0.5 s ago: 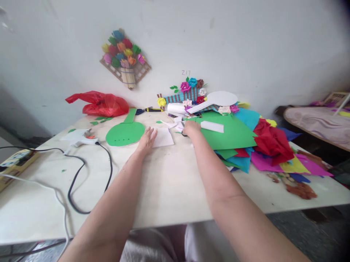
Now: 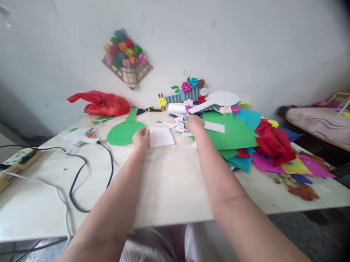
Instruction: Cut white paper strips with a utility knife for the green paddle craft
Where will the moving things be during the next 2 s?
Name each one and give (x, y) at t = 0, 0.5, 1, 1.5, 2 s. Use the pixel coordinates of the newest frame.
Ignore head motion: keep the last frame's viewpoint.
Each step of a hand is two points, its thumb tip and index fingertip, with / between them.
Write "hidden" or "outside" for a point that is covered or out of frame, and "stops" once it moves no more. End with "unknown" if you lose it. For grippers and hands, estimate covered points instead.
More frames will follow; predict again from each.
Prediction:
black-handled scissors: (183, 122) (179, 124) (175, 127) (174, 127) (172, 127)
left hand: (148, 131)/(146, 129) (150, 132)/(147, 129) (169, 144)/(164, 133) (170, 143)/(164, 135) (168, 141)/(166, 136)

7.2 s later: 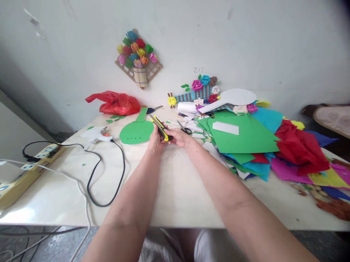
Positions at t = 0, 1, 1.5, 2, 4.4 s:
yellow and black utility knife: (161, 128) (165, 129) (174, 120) (192, 120) (182, 127)
left hand: (154, 120)/(163, 121) (159, 120)/(164, 123) (167, 117)/(171, 121) (162, 134)/(159, 135) (171, 152)/(161, 133)
right hand: (161, 128)/(161, 132) (165, 123)/(169, 130) (165, 120)/(166, 119) (180, 118)/(181, 123) (165, 126)/(168, 128)

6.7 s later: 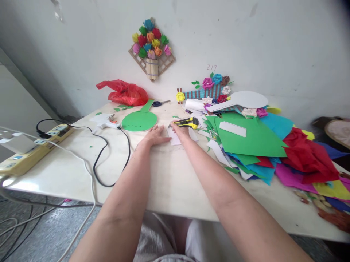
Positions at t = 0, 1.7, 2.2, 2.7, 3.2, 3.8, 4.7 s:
left hand: (171, 139)/(162, 127) (170, 138)/(163, 127) (169, 137)/(162, 127) (169, 137)/(162, 127) (170, 137)/(163, 126) (172, 146)/(165, 126) (171, 142)/(161, 125)

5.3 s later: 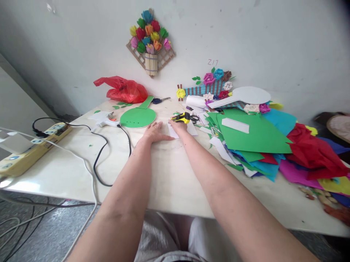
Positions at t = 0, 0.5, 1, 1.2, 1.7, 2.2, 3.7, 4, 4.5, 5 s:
left hand: (173, 139)/(162, 123) (172, 139)/(162, 123) (173, 139)/(162, 123) (172, 139)/(162, 123) (172, 139)/(162, 123) (172, 139)/(162, 124) (163, 119)/(162, 123) (164, 122)/(163, 125) (162, 119)/(159, 120) (170, 128)/(167, 126)

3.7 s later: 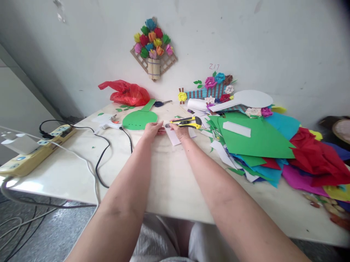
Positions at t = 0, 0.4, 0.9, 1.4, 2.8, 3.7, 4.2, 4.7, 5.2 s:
white paper square: (175, 135) (175, 136) (175, 135) (176, 135) (175, 132) (169, 120) (173, 124) (175, 127) (174, 132)
yellow and black utility knife: hidden (186, 122) (187, 122) (186, 123) (206, 118) (200, 121) (204, 119) (196, 120) (189, 122)
left hand: (164, 122)/(163, 126) (165, 125)/(164, 128) (163, 122)/(161, 123) (171, 131)/(168, 129) (167, 122)/(163, 125) (156, 121)/(154, 122) (163, 118)/(161, 124) (168, 126)/(163, 127) (169, 130)/(166, 130)

